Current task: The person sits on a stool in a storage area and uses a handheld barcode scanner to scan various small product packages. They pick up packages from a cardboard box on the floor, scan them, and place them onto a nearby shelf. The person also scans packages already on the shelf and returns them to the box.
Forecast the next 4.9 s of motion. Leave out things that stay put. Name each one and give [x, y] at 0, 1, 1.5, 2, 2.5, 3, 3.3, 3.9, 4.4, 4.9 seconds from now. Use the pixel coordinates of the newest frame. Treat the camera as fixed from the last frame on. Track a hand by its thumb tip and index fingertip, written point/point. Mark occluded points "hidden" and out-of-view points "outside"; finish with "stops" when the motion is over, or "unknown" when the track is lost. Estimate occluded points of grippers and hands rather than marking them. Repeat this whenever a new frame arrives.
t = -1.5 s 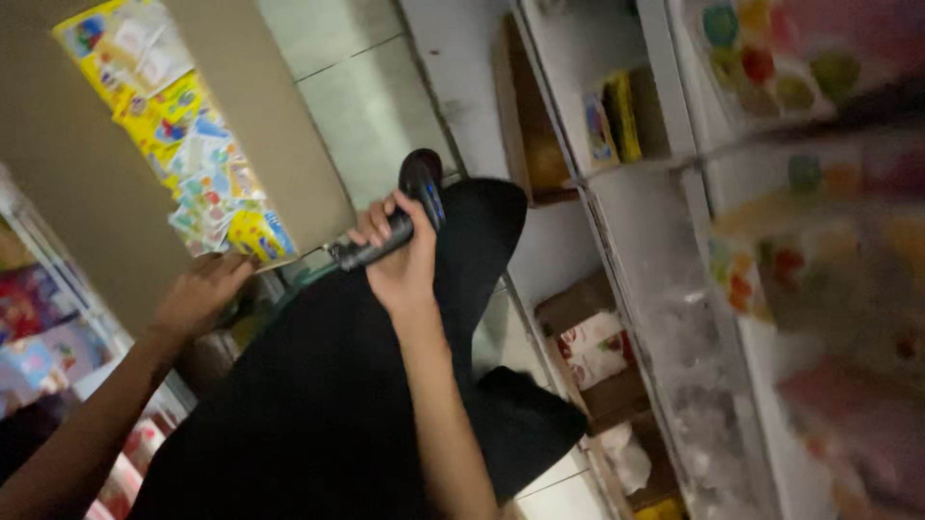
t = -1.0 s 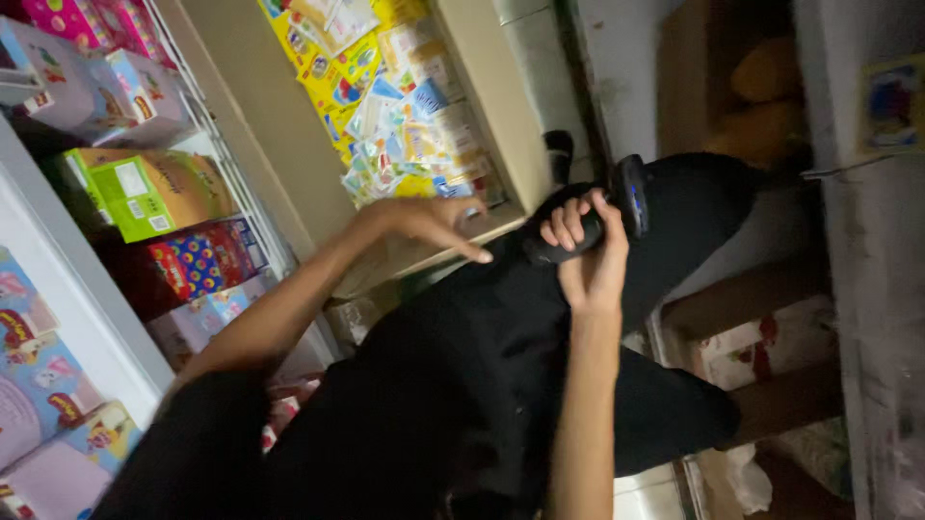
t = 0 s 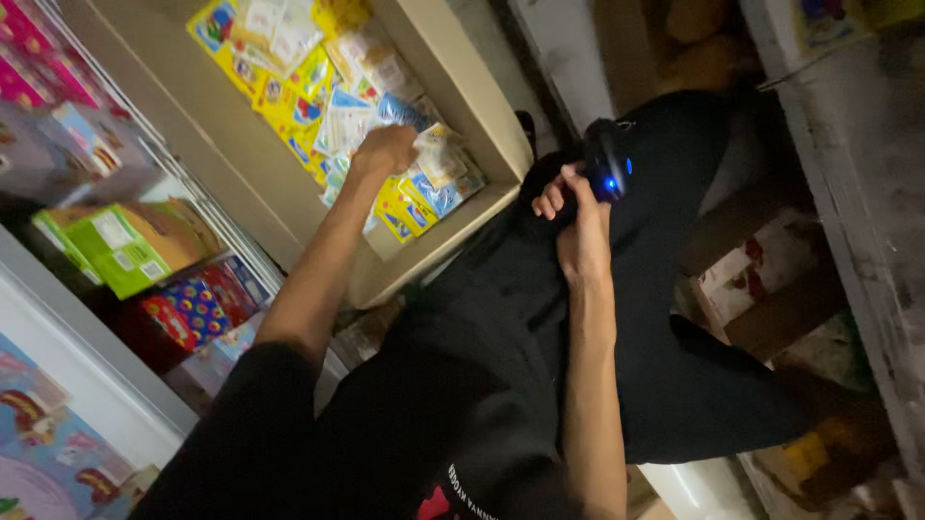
black handheld barcode scanner: [597, 168] [628, 245] [671, 279] [666, 290] [676, 286] [670, 281] [665, 292] [661, 307] [659, 302] [669, 308]
yellow Nutrijell sachet: hidden [523, 222] [600, 243] [611, 261] [626, 256] [622, 252] [621, 255] [630, 254] [642, 267] [638, 254]
yellow Nutrijell sachet: hidden [563, 153] [596, 166] [595, 194] [569, 190] [529, 172] [510, 126] [453, 214] hidden hidden
left hand: [416, 154]/[410, 145] [536, 210]/[550, 206] [579, 202]/[579, 198] [573, 225]/[576, 216] [555, 229]/[578, 196] [516, 192]/[534, 161] [489, 140]/[511, 115] [482, 130]/[514, 120] [623, 292]/[624, 263] [616, 258]/[609, 241]
right hand: [567, 172]/[567, 174] [559, 244]/[590, 243] [637, 253]/[657, 262] [648, 267]/[662, 272] [660, 268]/[672, 268] [649, 269]/[660, 265] [649, 269]/[659, 266] [653, 281]/[659, 285] [648, 282]/[661, 282] [651, 284]/[668, 289]

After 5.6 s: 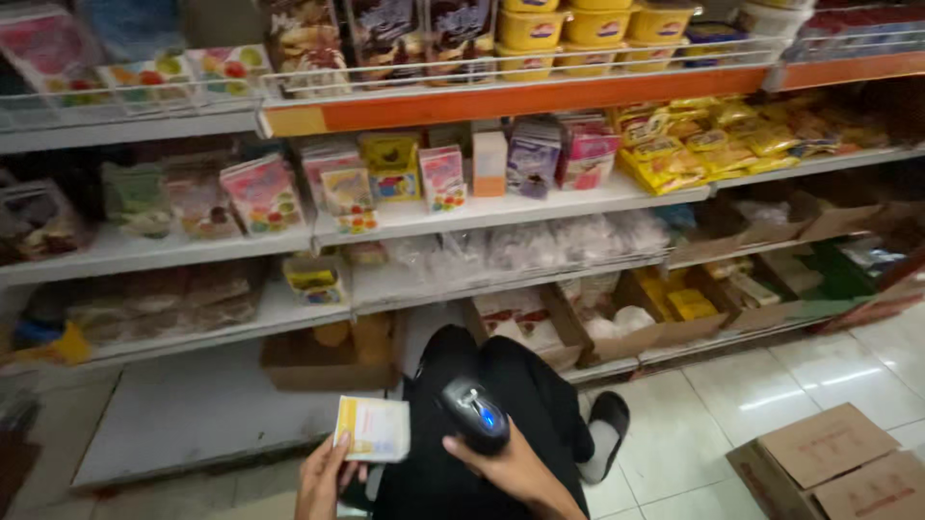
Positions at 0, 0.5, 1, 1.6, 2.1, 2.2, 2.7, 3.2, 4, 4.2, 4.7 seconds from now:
black handheld barcode scanner: [474, 416] [505, 452] [546, 452] [501, 508] [516, 490] [512, 478] [560, 428] [457, 377] [433, 297] [440, 279] [460, 238]
yellow Nutrijell sachet: [371, 429] [455, 474] [488, 466] [448, 425] [448, 440] [446, 440] [491, 447] [430, 386] [369, 309] [379, 299] [397, 250]
left hand: [345, 442]/[361, 435] [416, 465]/[442, 467] [463, 454]/[461, 463] [415, 433]/[427, 426] [415, 438]/[423, 434] [412, 437]/[423, 434] [392, 440]/[421, 420] [335, 434]/[324, 409] [363, 315]/[349, 300] [358, 301]/[361, 298] [370, 232]/[309, 225]
right hand: [450, 452]/[464, 438] [491, 476]/[500, 431] [515, 471]/[525, 444] outside/[520, 499] [548, 514]/[531, 481] [534, 494]/[524, 459] [499, 446]/[519, 438] [456, 404]/[456, 389] [396, 318]/[409, 306] [403, 299]/[419, 295] [422, 250]/[438, 247]

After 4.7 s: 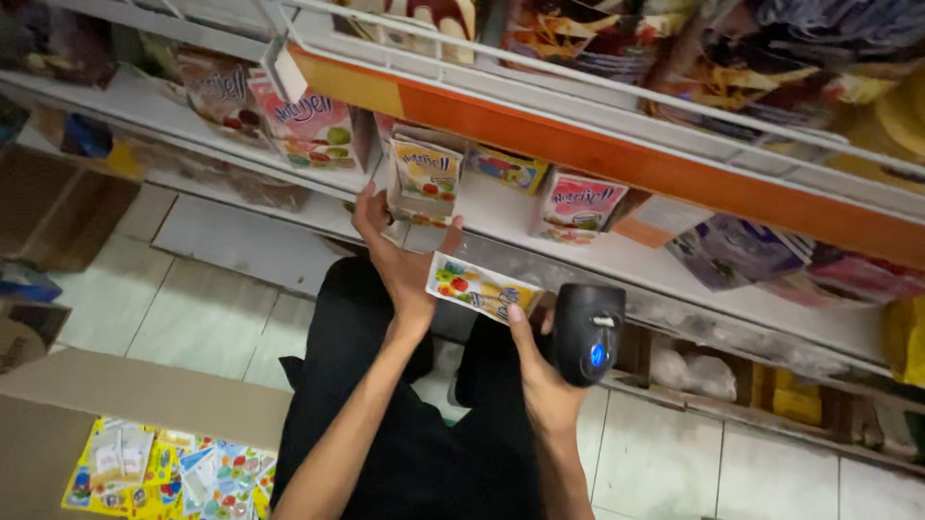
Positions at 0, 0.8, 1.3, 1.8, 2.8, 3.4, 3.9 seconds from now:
black handheld barcode scanner: [585, 332] [409, 231] [433, 217] [511, 435] outside outside outside
yellow Nutrijell sachet: [483, 289] [465, 214] [453, 162] hidden hidden hidden hidden
yellow Nutrijell sachet: hidden hidden hidden hidden hidden [238, 515] outside
yellow Nutrijell display carton: [425, 179] [436, 201] [450, 172] [437, 222] hidden hidden hidden
left hand: [461, 227]/[372, 185] [426, 226]/[405, 201] [469, 236]/[434, 186] [462, 268]/[423, 213] outside/[212, 501] [243, 506]/[231, 494] outside
right hand: [518, 312]/[545, 321] [434, 228]/[434, 203] [460, 212]/[461, 185] [470, 410]/[484, 387] outside outside outside

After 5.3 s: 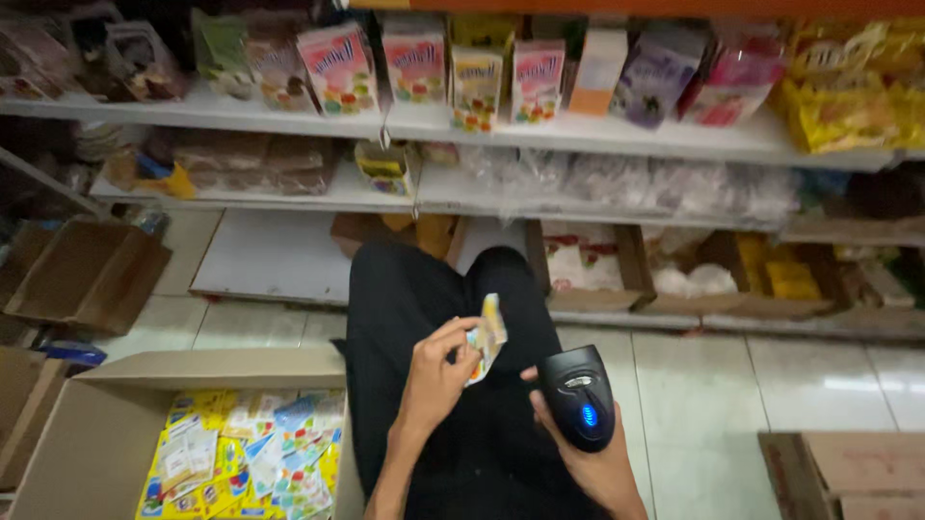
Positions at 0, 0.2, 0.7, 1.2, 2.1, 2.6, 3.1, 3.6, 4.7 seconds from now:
black handheld barcode scanner: [577, 397] [542, 397] [564, 370] [505, 408] [587, 272] [619, 255] [589, 248] [407, 363] [404, 378]
yellow Nutrijell sachet: [486, 338] [490, 364] [506, 368] [485, 336] [510, 224] [490, 123] hidden hidden hidden
left hand: [472, 352]/[473, 347] [480, 365]/[461, 373] [485, 369]/[486, 351] [482, 357]/[468, 324] [484, 268]/[498, 240] [477, 123]/[480, 105] [434, 219]/[421, 199] [275, 480]/[256, 478] [219, 498]/outside
right hand: [530, 400]/[532, 383] [507, 407]/[516, 393] [519, 382]/[534, 379] [496, 435]/[505, 425] [536, 284]/[549, 292] [570, 262]/[567, 259] [540, 253]/[532, 252] [373, 397]/[369, 417] [369, 423]/[374, 428]

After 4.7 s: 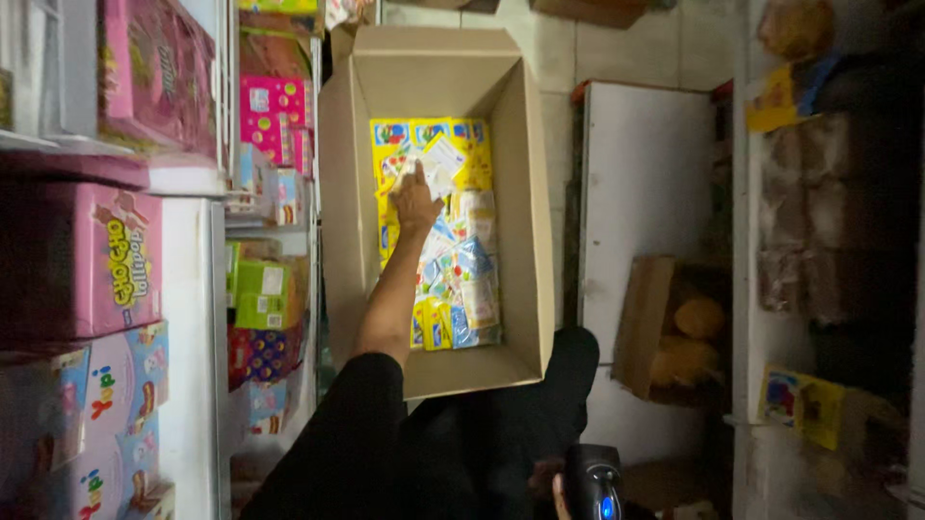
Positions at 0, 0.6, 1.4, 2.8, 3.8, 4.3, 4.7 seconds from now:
black handheld barcode scanner: [594, 484] [584, 459] [611, 485] outside outside outside outside
yellow Nutrijell sachet: hidden [399, 164] [443, 210] [590, 420] [584, 384] [576, 467] outside
left hand: [442, 201]/[420, 164] [411, 189]/[404, 159] [453, 225]/[434, 202] [595, 416]/[594, 408] [595, 433]/[590, 451] [576, 463]/[573, 464] outside
right hand: [535, 428]/[527, 424] [548, 441]/[537, 437] [581, 456]/[561, 458] [574, 505]/[597, 486] outside outside outside

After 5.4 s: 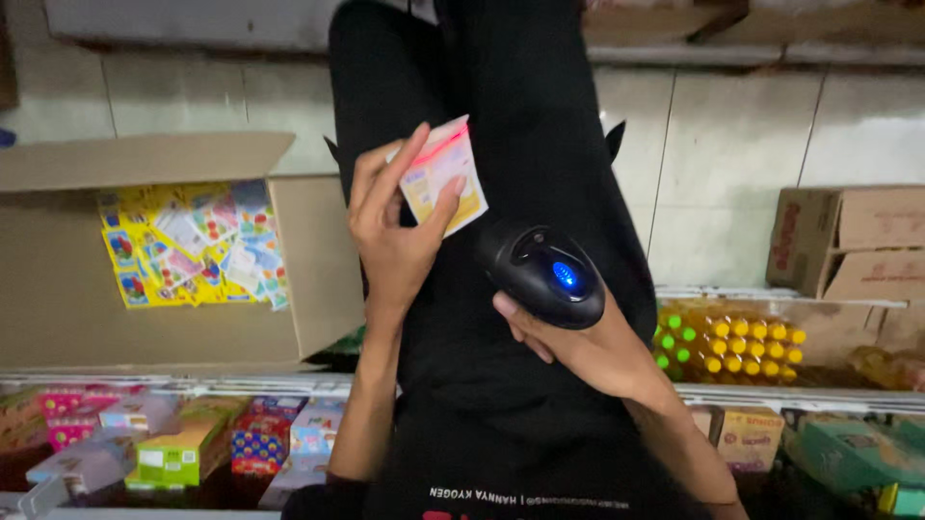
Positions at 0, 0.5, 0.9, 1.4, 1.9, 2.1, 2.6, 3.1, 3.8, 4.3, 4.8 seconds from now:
black handheld barcode scanner: [545, 276] [573, 248] [633, 113] outside outside outside [410, 179] [359, 365] [356, 356] [379, 294] [443, 191]
yellow Nutrijell sachet: [439, 179] [474, 208] [516, 76] outside outside hidden hidden hidden hidden hidden hidden
yellow Nutrijell sachet: hidden hidden hidden hidden hidden hidden hidden hidden [298, 321] [258, 289] [360, 183]
left hand: [458, 191]/[422, 139] [504, 219]/[464, 146] [511, 189]/[519, 120] outside outside outside [213, 295]/[187, 298] [315, 268]/[289, 261] [293, 332]/[293, 326] [244, 299]/[238, 295] [335, 170]/[343, 157]
right hand: [501, 312]/[511, 311] [513, 268]/[535, 246] [544, 154]/[559, 130] outside [604, 9]/[610, 13] [565, 10]/[583, 7] [397, 243]/[398, 228] [371, 385]/[325, 375] [370, 372]/[320, 363] [395, 303]/[363, 283] [443, 207]/[442, 163]

